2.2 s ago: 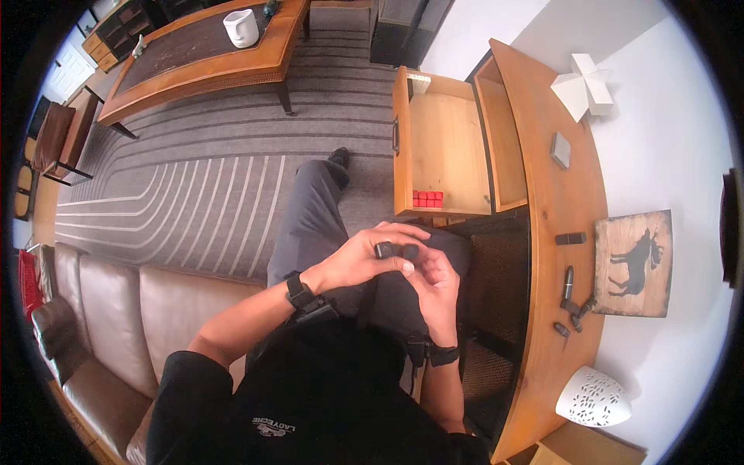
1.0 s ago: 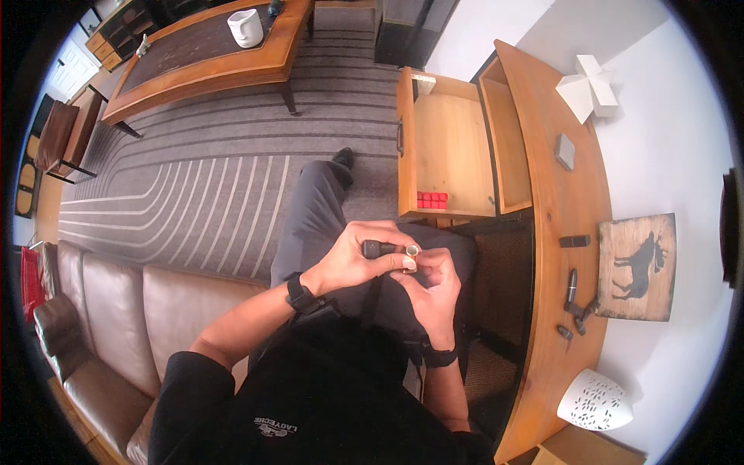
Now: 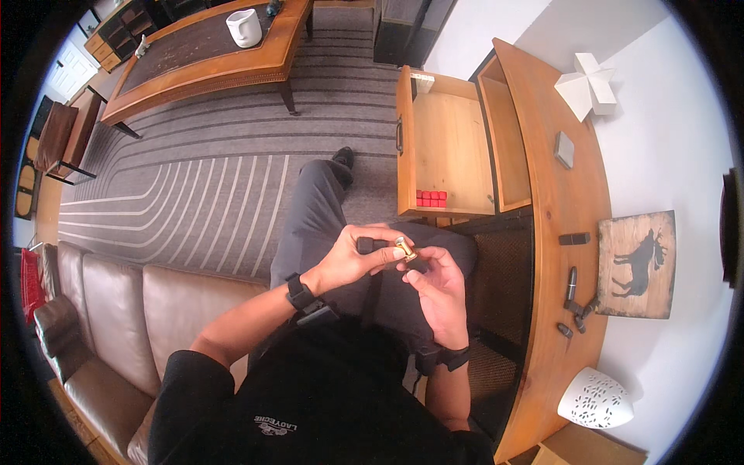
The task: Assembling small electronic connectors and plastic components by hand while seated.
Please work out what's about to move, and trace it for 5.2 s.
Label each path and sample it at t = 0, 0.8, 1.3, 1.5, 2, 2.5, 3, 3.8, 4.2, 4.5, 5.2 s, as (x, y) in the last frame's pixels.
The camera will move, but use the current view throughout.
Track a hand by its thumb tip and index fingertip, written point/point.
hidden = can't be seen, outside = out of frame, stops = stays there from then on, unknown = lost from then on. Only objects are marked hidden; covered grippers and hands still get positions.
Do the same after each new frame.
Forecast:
black square lipstick: (410, 256) (410, 249) (408, 246) (407, 248) (410, 251) (417, 246) (402, 250) (580, 265) (577, 252) stops
black square lipstick: (369, 245) (368, 239) (366, 236) (367, 236) (371, 240) (366, 229) (371, 234) (375, 249) (376, 253) (377, 248) (402, 255)
left hand: (402, 252)/(411, 248) (405, 247)/(413, 240) (403, 244)/(410, 237) (403, 245)/(411, 235) (407, 250)/(415, 241) (399, 228)/(409, 218) (402, 230)/(414, 215) (405, 262)/(423, 246) (405, 267)/(421, 258) (408, 259)/(423, 248) (406, 276)/(425, 232)
right hand: (424, 260)/(416, 249) (439, 254)/(398, 265) (433, 255)/(409, 248) (426, 262)/(409, 257) (432, 261)/(407, 257) (423, 261)/(422, 246) (415, 261)/(408, 253) (573, 269)/(580, 262) (571, 256)/(580, 250) (583, 268)/(600, 260) (411, 269)/(412, 257)

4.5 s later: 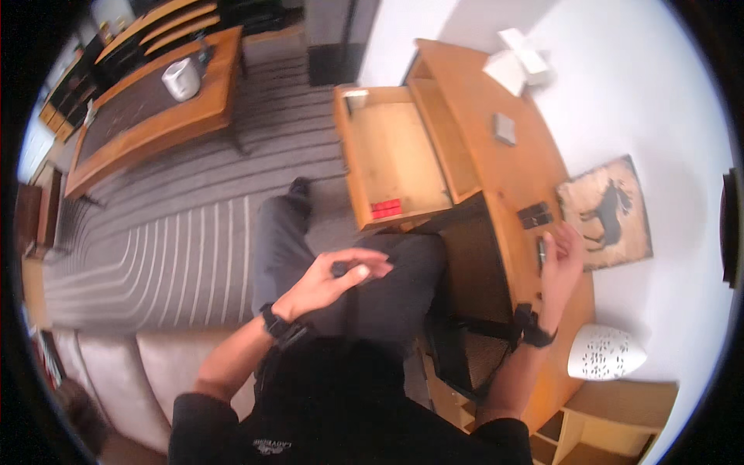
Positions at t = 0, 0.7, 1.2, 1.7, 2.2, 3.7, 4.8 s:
black square lipstick: (341, 269) (364, 269) (375, 271) (368, 269) (370, 266) (370, 271) (360, 261)
left hand: (371, 272)/(384, 258) (373, 288)/(382, 243) (321, 223)/(334, 217) (373, 270)/(376, 261) (372, 266)/(375, 256) (369, 274)/(379, 262) (355, 249)/(370, 246)
right hand: (549, 238)/(564, 225) (379, 280)/(378, 269) (378, 285)/(373, 273) (383, 275)/(371, 267) (382, 276)/(380, 267) (399, 264)/(370, 296) (374, 270)/(365, 277)

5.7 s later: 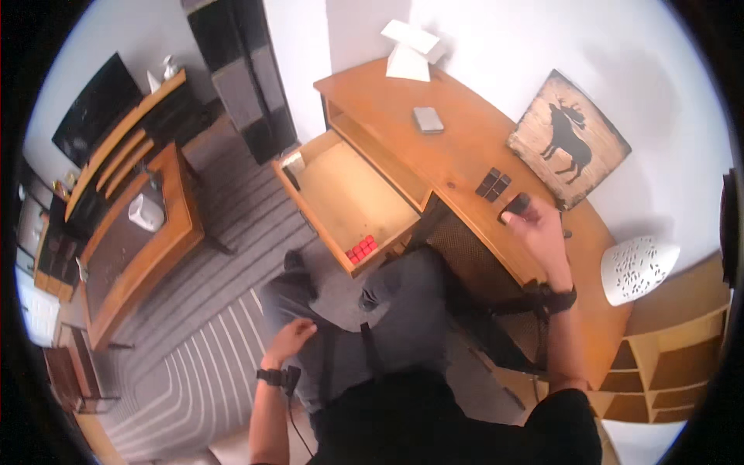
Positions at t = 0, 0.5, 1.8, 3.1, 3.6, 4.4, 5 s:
black square lipstick: (514, 208) (506, 194) (495, 196) stops
black square lipstick: hidden hidden (551, 234) (347, 330) (343, 321) (345, 317) (351, 315)
left hand: (315, 326)/(312, 321) (310, 327)/(313, 323) (311, 328)/(311, 322) (330, 317)/(340, 302) (331, 310)/(338, 304) (329, 312)/(333, 303) (348, 319)/(347, 304)
right hand: (500, 225)/(506, 216) (501, 205)/(514, 186) (551, 246)/(550, 227) (348, 320)/(340, 333) (343, 321)/(339, 327) (349, 324)/(349, 311) (365, 311)/(350, 323)

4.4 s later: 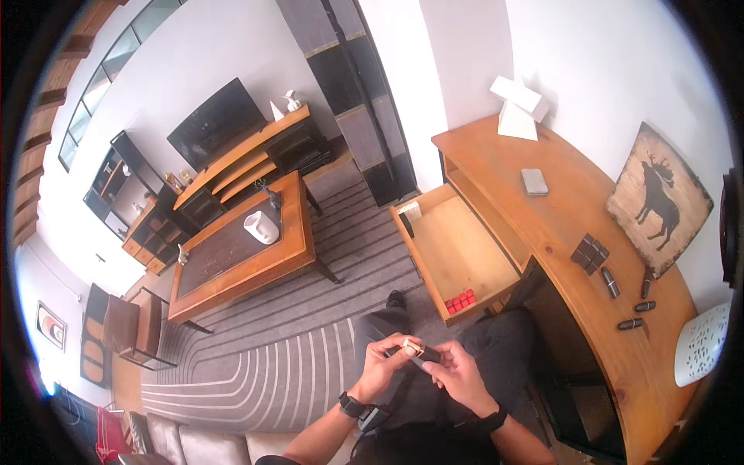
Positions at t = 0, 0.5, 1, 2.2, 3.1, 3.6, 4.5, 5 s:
black square lipstick: (423, 352) (429, 354) (428, 357) (417, 353) (477, 365) (615, 268) (596, 267) hidden
black square lipstick: (596, 246) (596, 246) (596, 246) (596, 246) (596, 246) (596, 246) (596, 246) (580, 244)
left hand: (413, 348)/(419, 341) (427, 357)/(431, 344) (428, 358)/(430, 343) (397, 328)/(410, 327) (427, 366)/(436, 344) (396, 363)/(397, 357) (397, 364)/(398, 359) unknown
right hand: (427, 362)/(431, 351) (445, 353)/(429, 361) (446, 361)/(434, 361) (426, 363)/(421, 361) (467, 381)/(466, 368) (608, 274)/(618, 263) (594, 243)/(607, 222) (584, 247)/(590, 225)

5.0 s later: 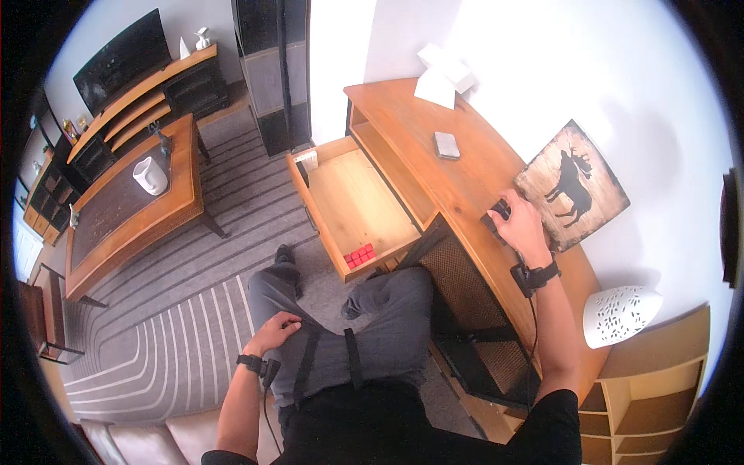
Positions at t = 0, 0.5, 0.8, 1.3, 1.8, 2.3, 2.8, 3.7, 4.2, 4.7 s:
black square lipstick: hidden hidden hidden hidden (431, 220) (351, 222) (334, 190) (314, 170) (308, 170) (308, 170)
black square lipstick: hidden hidden hidden hidden (442, 234) (355, 226) (336, 194) (316, 175) stops
black square lipstick: hidden hidden hidden hidden (445, 248) (365, 240) (343, 205) (331, 201) (324, 199) (318, 180)
black square lipstick: (495, 210) (494, 211) (494, 212) (490, 214) (430, 207) (346, 210) (330, 182) (311, 163) stops
right hand: (494, 214)/(502, 195) (490, 209)/(504, 195) (491, 210)/(508, 209) (487, 216)/(503, 208) (436, 189)/(433, 202) (342, 207)/(359, 210) (326, 175)/(340, 178) (325, 155)/(326, 164) (331, 201)/(336, 199) (317, 185)/(324, 183)

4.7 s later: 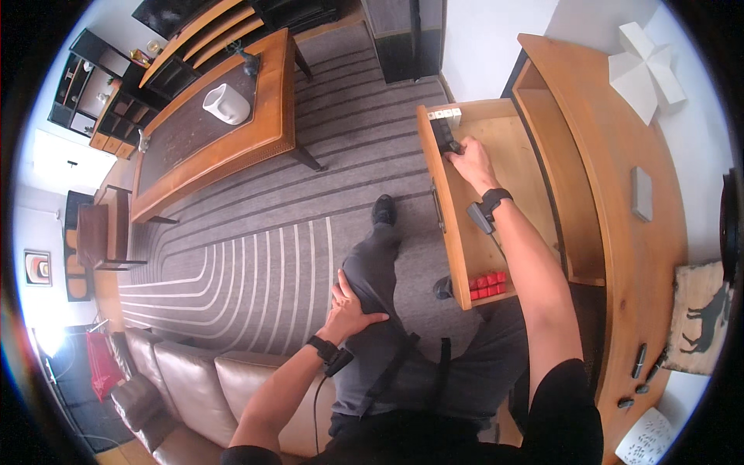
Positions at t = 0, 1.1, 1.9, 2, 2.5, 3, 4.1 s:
left hand: (386, 319)/(336, 271) (384, 319)/(335, 272) (386, 319)/(336, 272) (387, 319)/(337, 271) (392, 315)/(344, 267) (383, 310)/(336, 259) (399, 297)/(387, 269)
right hand: (450, 153)/(460, 152) (442, 161)/(454, 162) (445, 162)/(447, 156) (446, 163)/(446, 158) (464, 172)/(466, 170) (573, 349)/(576, 339) (629, 418)/(640, 404)

